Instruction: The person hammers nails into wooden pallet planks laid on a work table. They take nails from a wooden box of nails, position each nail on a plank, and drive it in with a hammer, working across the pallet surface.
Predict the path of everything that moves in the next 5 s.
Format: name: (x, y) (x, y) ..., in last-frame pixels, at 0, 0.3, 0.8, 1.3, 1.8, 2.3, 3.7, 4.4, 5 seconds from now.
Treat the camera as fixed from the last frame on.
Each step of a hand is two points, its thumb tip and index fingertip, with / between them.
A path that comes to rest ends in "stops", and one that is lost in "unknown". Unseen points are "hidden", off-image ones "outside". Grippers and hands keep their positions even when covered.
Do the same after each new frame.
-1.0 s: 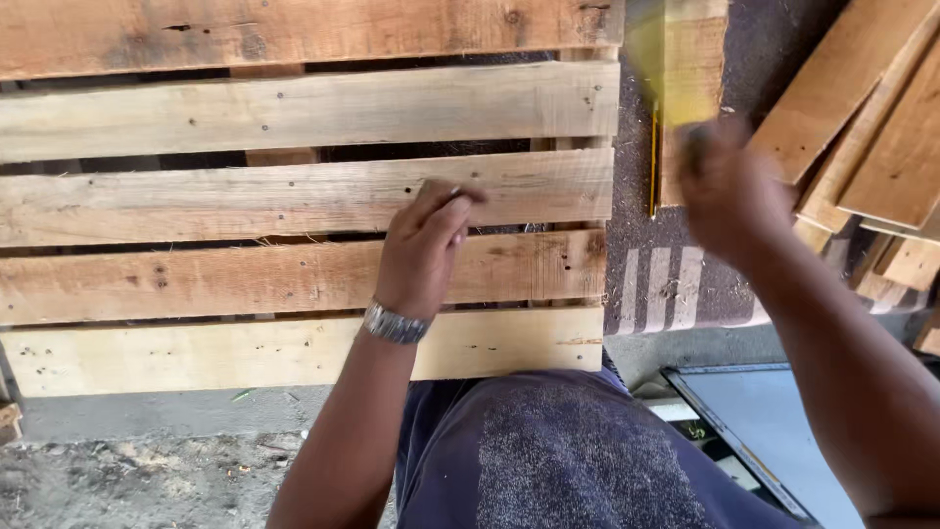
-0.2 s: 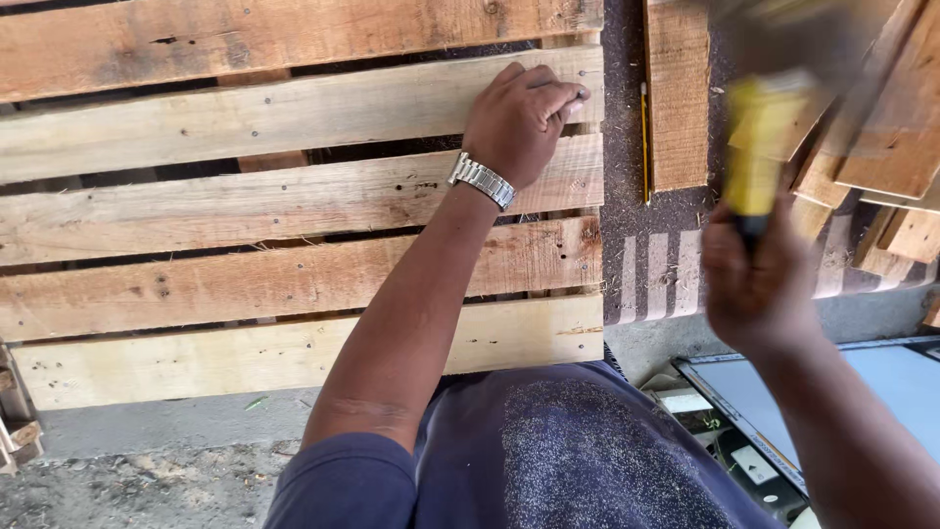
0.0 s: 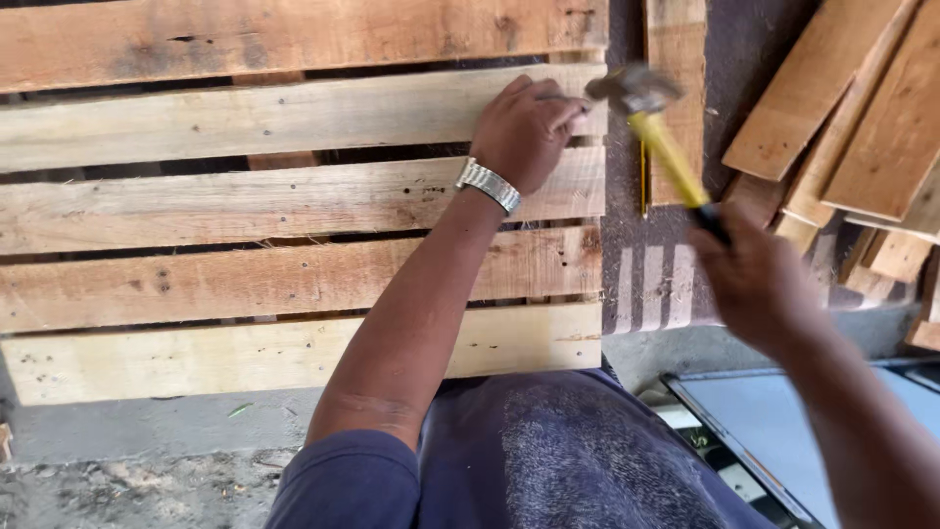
claw hammer with yellow and black handle: (670, 159) (855, 205) (638, 184) (658, 186) (685, 245) (633, 261) (838, 261) (615, 242) (695, 204)
small steel nail: hidden hidden hidden (444, 133) (570, 198) (511, 262) (568, 168) stops
left hand: (574, 119)/(579, 114) (480, 67)/(492, 43) (488, 61)/(498, 26) (448, 142)/(453, 111) (555, 182)/(555, 176) (499, 266)/(509, 265) (567, 170)/(563, 165) (455, 149)/(458, 134) (451, 142)/(472, 147)
right hand: (711, 236)/(714, 237) (749, 228)/(746, 211) (679, 250)/(691, 261) (684, 251)/(697, 255) (677, 317)/(691, 330) (650, 320)/(664, 332) (744, 322)/(742, 315) (667, 302)/(678, 305) (698, 265)/(688, 302)

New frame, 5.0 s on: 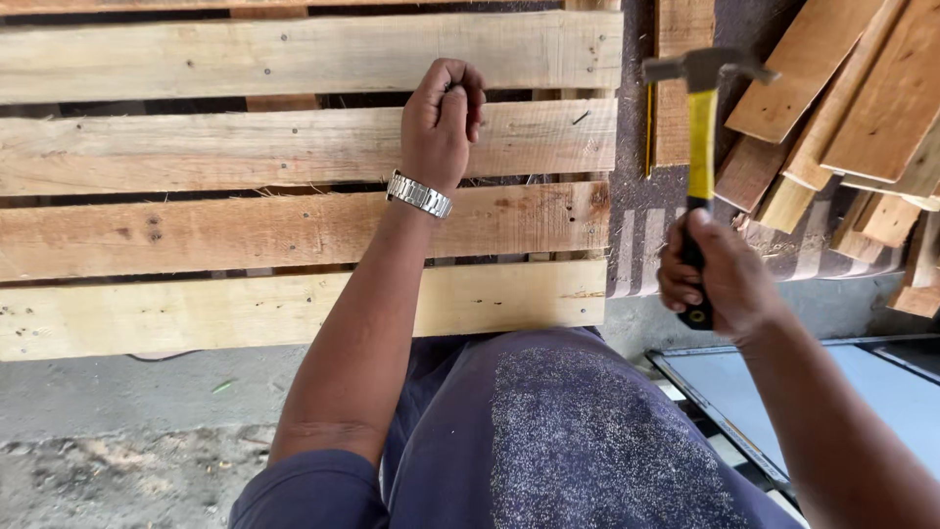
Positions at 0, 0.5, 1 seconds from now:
claw hammer with yellow and black handle: (701, 154) (702, 143) (884, 219)
left hand: (457, 86)/(479, 92) (457, 96)/(480, 95) (448, 71)/(468, 70)
right hand: (702, 217)/(690, 254) (720, 199)/(712, 234) (792, 212)/(771, 235)

